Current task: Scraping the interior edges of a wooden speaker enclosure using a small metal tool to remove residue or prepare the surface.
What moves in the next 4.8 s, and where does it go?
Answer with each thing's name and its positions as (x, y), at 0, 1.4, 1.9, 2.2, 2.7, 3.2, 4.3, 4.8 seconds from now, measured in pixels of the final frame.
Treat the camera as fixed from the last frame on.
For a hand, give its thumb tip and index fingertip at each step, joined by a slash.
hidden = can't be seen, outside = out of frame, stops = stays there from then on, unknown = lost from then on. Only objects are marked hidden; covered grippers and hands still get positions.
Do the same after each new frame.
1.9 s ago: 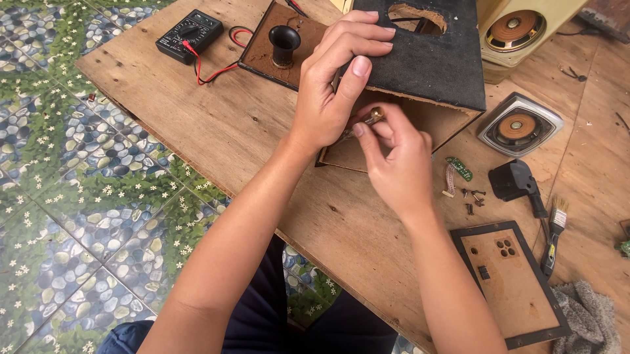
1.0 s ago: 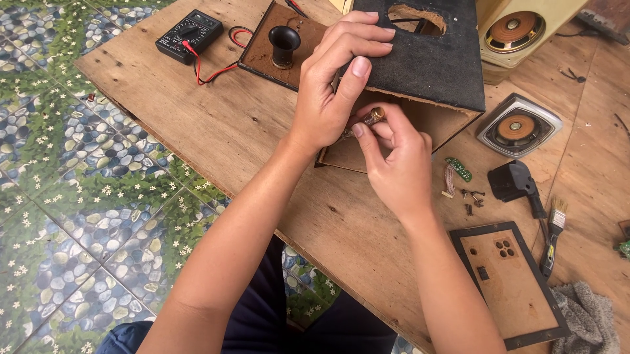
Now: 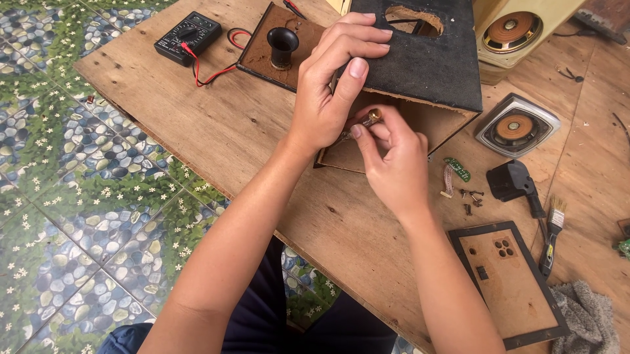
small clear-handled screwdriver with brass cap: (355, 127) (355, 127) (358, 125) (358, 125) (356, 127) (355, 128) (344, 141) (346, 145)
right hand: (353, 128)/(357, 119) (353, 130)/(355, 118) (356, 127)/(360, 118) (354, 128)/(357, 115) (352, 130)/(356, 118) (354, 131)/(355, 118) (342, 139)/(344, 132) (338, 146)/(343, 143)

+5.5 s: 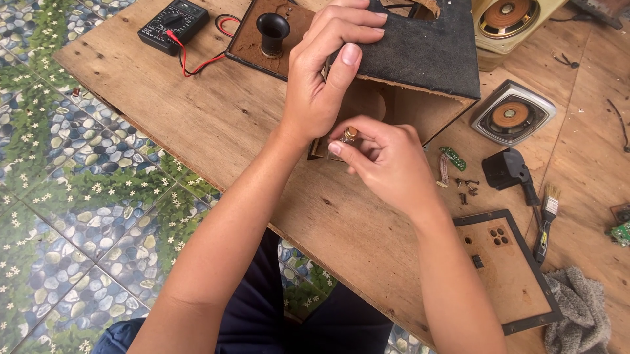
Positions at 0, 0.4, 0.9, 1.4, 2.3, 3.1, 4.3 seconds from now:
small clear-handled screwdriver with brass cap: (341, 144) (355, 136) (366, 136) (368, 132) (350, 137) (371, 137) (365, 136)
right hand: (331, 148)/(333, 146) (343, 140)/(347, 139) (354, 139)/(358, 142) (356, 135)/(362, 137) (337, 139)/(340, 141) (362, 139)/(369, 144) (353, 135)/(360, 141)

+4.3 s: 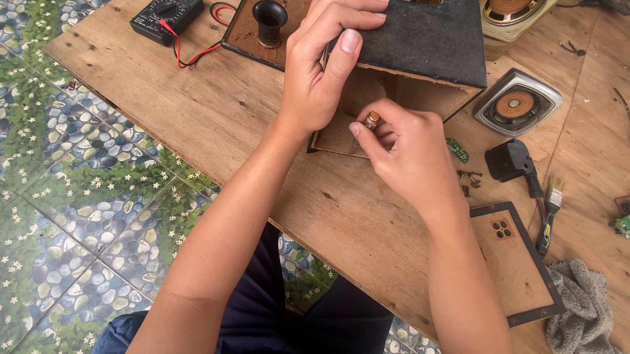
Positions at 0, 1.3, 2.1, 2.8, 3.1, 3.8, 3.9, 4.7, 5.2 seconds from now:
small clear-handled screwdriver with brass cap: (365, 129) (369, 172) (356, 188) (289, 242) (396, 224) (384, 230) (384, 232) (443, 236) (433, 205)
left hand: (353, 30)/(381, 25) (340, 33)/(371, 25) (346, 32)/(373, 24) (348, 35)/(376, 32) (342, 34)/(374, 29) (348, 33)/(377, 31) (346, 35)/(379, 32) (323, 47)/(376, 32) (301, 57)/(376, 33)
right hand: (353, 127)/(360, 134) (355, 160)/(355, 149) (342, 166)/(341, 165) (251, 236)/(249, 237) (367, 195)/(372, 204) (349, 207)/(371, 236) (350, 209)/(371, 238) (480, 277)/(457, 236) (420, 221)/(431, 199)

